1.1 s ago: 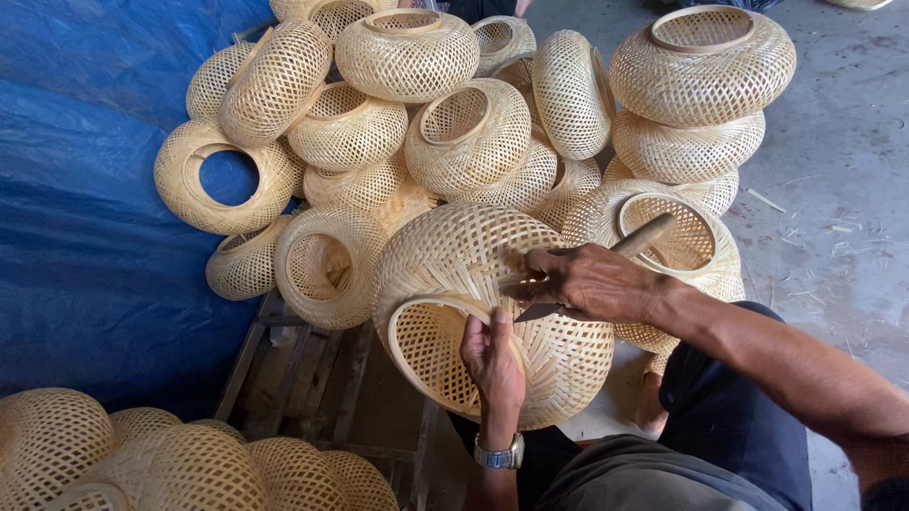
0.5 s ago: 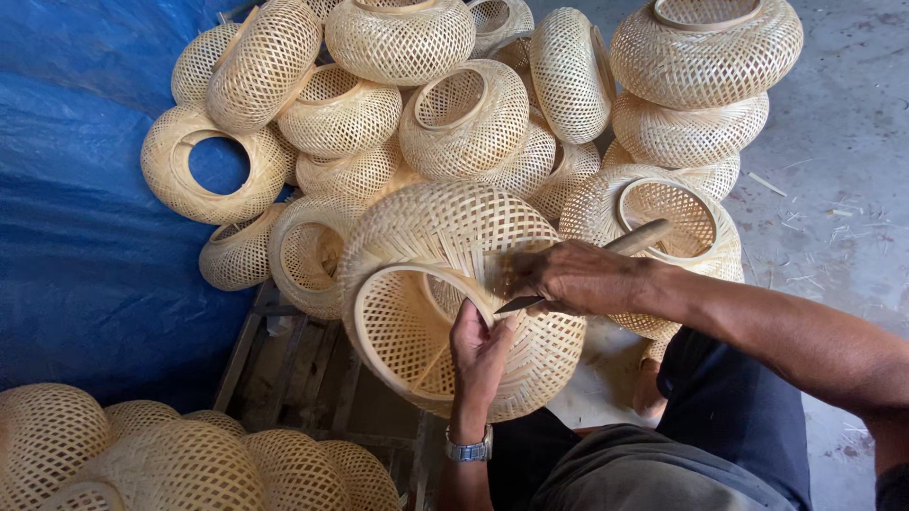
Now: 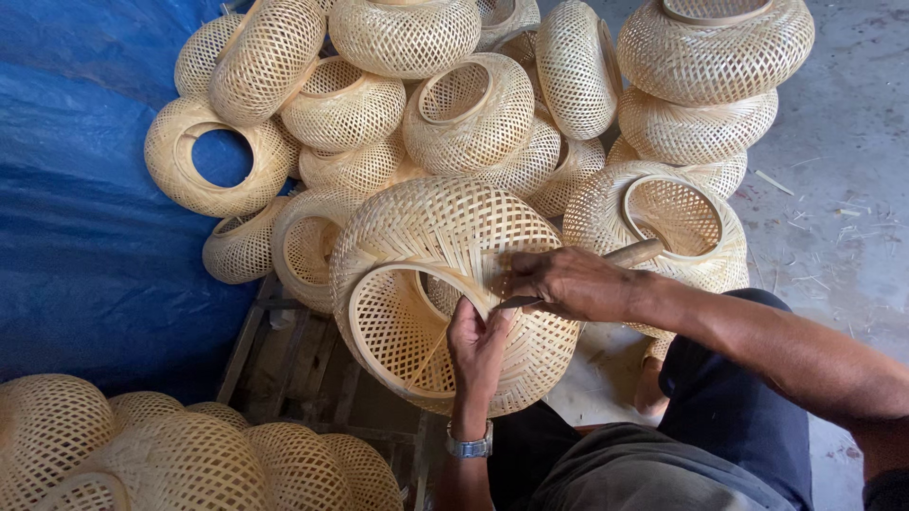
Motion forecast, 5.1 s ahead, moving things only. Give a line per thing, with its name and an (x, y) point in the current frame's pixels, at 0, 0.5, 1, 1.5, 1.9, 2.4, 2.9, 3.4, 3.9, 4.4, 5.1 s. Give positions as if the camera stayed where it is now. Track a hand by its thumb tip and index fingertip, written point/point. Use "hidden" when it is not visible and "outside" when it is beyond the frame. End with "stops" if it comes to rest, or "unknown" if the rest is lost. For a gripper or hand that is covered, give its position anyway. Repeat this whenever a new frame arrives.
woven bamboo lampshade: (454, 295) (414, 269) (398, 268) (408, 280) (438, 234) (525, 193) (489, 247) (479, 261) (483, 249) stops
knife with wooden handle: (577, 277) (656, 363) (618, 303) (634, 316) (690, 392) (760, 392) (769, 394) (757, 330) (694, 372) (671, 290) (634, 238)
left hand: (507, 308)/(500, 296) (502, 299)/(496, 281) (498, 315)/(495, 293) (491, 322)/(488, 301) (511, 296)/(510, 280) (559, 258)/(554, 246) (509, 274)/(504, 263) (497, 283)/(486, 252) (497, 301)/(463, 273) (493, 365)/(458, 349) (489, 365)/(464, 353)
right hand: (528, 315)/(503, 303) (618, 300)/(605, 309) (568, 275)/(561, 258) (588, 279)/(579, 275) (682, 364)/(669, 352) (725, 357)/(719, 351) (734, 362)/(733, 354) (737, 322)/(728, 316) (665, 357)/(674, 322) (655, 299)/(666, 271) (618, 230)/(630, 218)

